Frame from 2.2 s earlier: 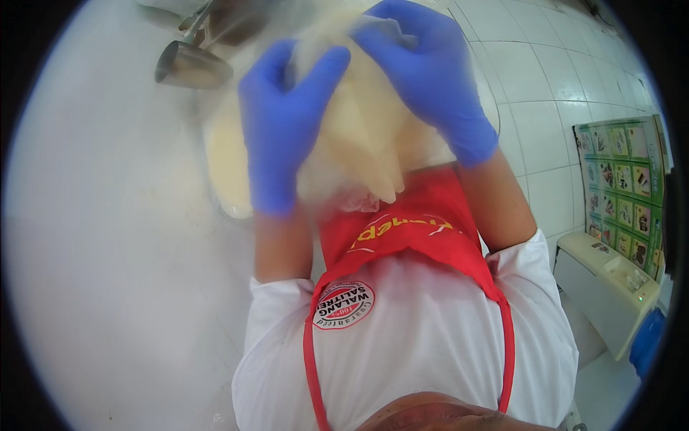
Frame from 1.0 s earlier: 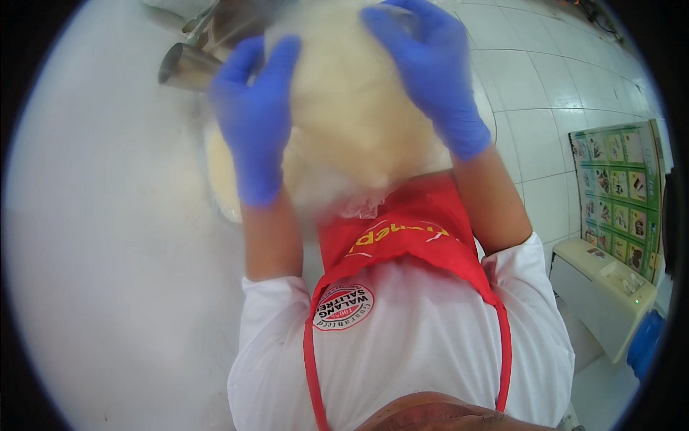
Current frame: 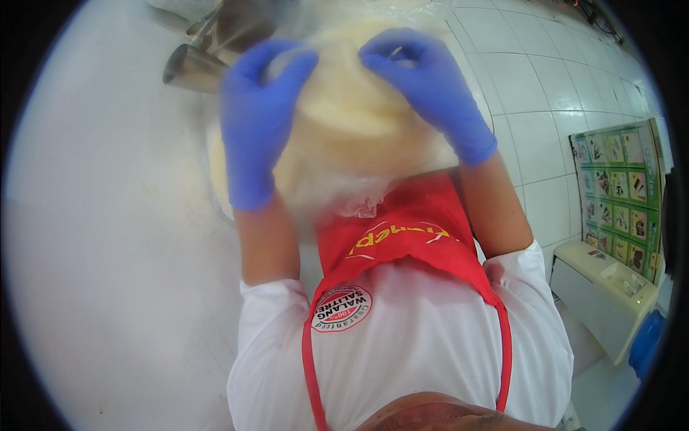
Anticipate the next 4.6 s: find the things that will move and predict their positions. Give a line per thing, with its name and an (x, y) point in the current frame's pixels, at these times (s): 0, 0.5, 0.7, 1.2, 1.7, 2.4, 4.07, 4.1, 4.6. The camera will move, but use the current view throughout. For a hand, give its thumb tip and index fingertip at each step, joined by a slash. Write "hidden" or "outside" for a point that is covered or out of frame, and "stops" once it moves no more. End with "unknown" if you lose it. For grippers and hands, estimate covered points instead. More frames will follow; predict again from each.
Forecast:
thin round pale wrapper: (347, 92) (358, 115) (348, 112) (355, 108) (345, 101) (356, 129) (247, 182) (235, 184) (202, 186)
left hand: (311, 59)/(302, 53) (335, 67)/(322, 51) (310, 65)/(295, 63) (312, 66)/(311, 59) (271, 56)/(258, 54) (327, 74)/(319, 66) (236, 185)/(225, 146) (220, 189)/(211, 158) (156, 220)/(149, 210)
right hand: (363, 65)/(368, 57) (347, 65)/(352, 59) (369, 55)/(374, 52) (382, 67)/(376, 59) (394, 56)/(399, 51) (379, 63)/(375, 56) (220, 138)/(212, 127) (190, 140)/(190, 131) (174, 149)/(179, 151)

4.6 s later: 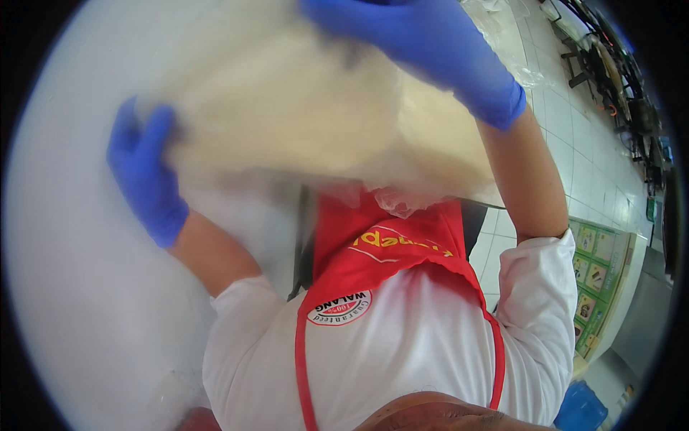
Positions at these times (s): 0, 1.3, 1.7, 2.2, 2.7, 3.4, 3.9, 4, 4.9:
thin round pale wrapper: (274, 92) (312, 105) (319, 88) stops
thin round pale wrapper: hidden hidden (454, 100) (469, 102) (470, 109) (492, 112) stops
left hand: (163, 110)/(157, 94) (268, 81)/(260, 61) (342, 125)/(350, 110) (400, 129)/(406, 122) (418, 118)/(411, 98) (448, 129)/(443, 98) (450, 141)/(446, 99) (452, 142)/(448, 103) (458, 127)/(461, 123)
right hand: (312, 17)/(296, 27) (376, 51)/(355, 38) (417, 142)/(428, 123) (443, 138)/(444, 132) (451, 174)/(454, 163) (461, 149)/(469, 133) (461, 154)/(472, 129) (461, 153)/(474, 127) (486, 134)/(486, 128)

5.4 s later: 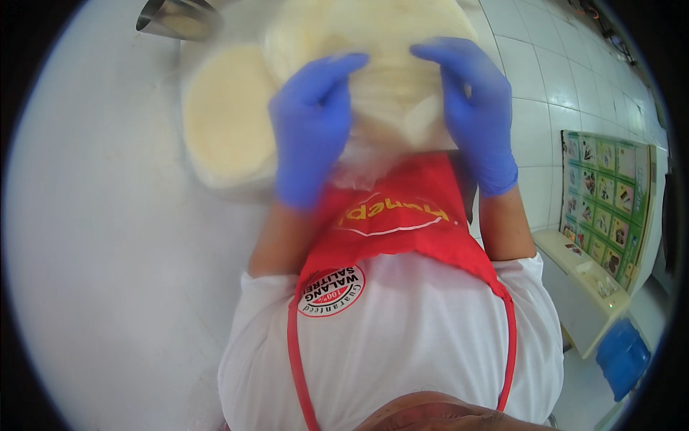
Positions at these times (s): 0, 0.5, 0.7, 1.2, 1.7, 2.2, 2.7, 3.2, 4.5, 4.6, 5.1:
thin round pale wrapper: (401, 75) (396, 75) (392, 71) (391, 75) (397, 98) (389, 101) (375, 99) (372, 77) (412, 97) (410, 99) (417, 111)
left hand: (345, 76)/(355, 60) (352, 75)/(368, 60) (340, 67)/(348, 51) (335, 66)/(341, 44) (360, 73)/(369, 50) (351, 72)/(356, 51) (357, 58)/(318, 26) (307, 37)/(307, 39) (382, 53)/(372, 58) (362, 53)/(354, 59) (410, 68)/(398, 57)
right hand: (449, 69)/(420, 50) (424, 79)/(393, 60) (431, 69)/(407, 45) (437, 72)/(403, 37) (438, 87)/(403, 66) (434, 86)/(398, 57) (422, 86)/(394, 66) (453, 86)/(426, 53) (442, 64)/(462, 50) (461, 61)/(470, 41) (428, 72)/(426, 69)

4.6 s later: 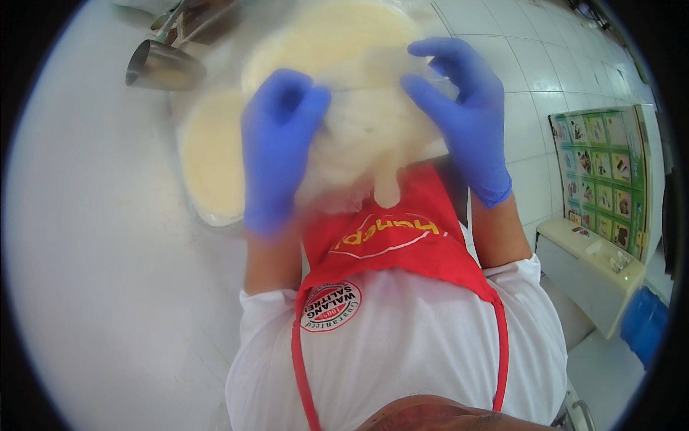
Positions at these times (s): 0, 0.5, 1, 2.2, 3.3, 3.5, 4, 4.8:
thin round pale wrapper: (368, 124) (380, 133) (383, 133) (388, 114) (369, 128) (369, 146) (355, 133) (533, 137)
left hand: (320, 91)/(315, 97) (365, 95)/(356, 85) (355, 103)/(351, 98) (329, 83)/(328, 98) (290, 95)/(286, 88) (325, 100)/(321, 80) (300, 86)/(296, 85) (248, 41)/(260, 35)
right hand: (406, 79)/(414, 56) (379, 96)/(381, 92) (395, 96)/(389, 94) (446, 92)/(441, 87) (420, 99)/(419, 101) (367, 110)/(367, 114) (394, 95)/(400, 95) (592, 111)/(584, 100)

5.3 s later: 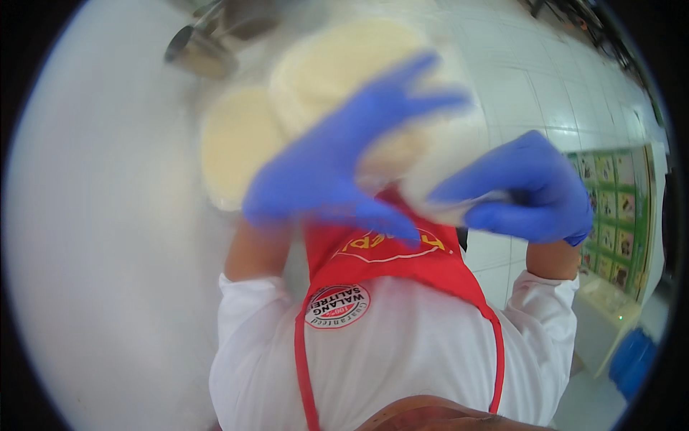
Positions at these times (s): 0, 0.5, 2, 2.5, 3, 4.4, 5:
thin round pale wrapper: (447, 167) (199, 167) (285, 148) (257, 150) (257, 150) hidden hidden
thin round pale wrapper: (361, 86) (361, 86) (398, 105) (385, 106) (294, 122) (288, 144) (264, 154)
left hand: (407, 188)/(425, 96) (162, 191)/(165, 180) (260, 127)/(254, 111) (351, 137)/(357, 127) (249, 60)/(256, 54) (235, 139)/(228, 132) (239, 164)/(223, 151)
right hand: (475, 207)/(454, 181) (217, 133)/(188, 122) (394, 100)/(387, 76) (409, 179)/(400, 148) (305, 113)/(294, 63) (273, 78)/(256, 79) (312, 86)/(300, 68)

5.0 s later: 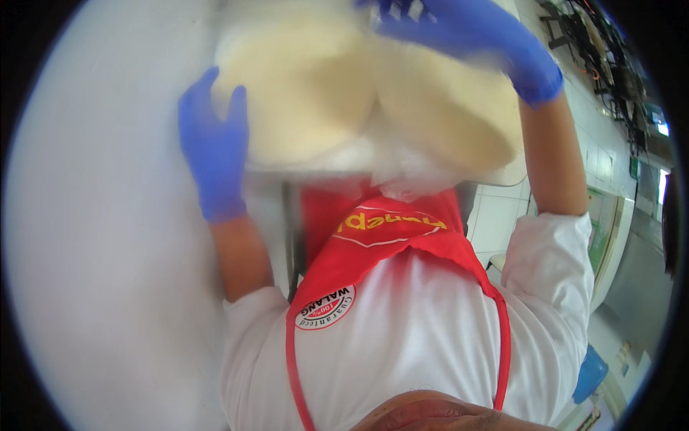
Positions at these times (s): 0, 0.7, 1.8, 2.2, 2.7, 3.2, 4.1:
thin round pale wrapper: (447, 97) (461, 100) (456, 94) (458, 97) (446, 87) (445, 91) (447, 97)
left hand: (233, 93)/(216, 72) (369, 124)/(375, 90) (445, 55)/(443, 55) (437, 56)/(437, 56) (440, 43)/(432, 46) (445, 54)/(437, 53) (448, 76)/(442, 71)
right hand: (390, 31)/(373, 5) (443, 70)/(433, 63) (467, 71)/(470, 56) (462, 88)/(466, 58) (444, 101)/(451, 72) (453, 91)/(461, 65) (463, 81)/(477, 61)

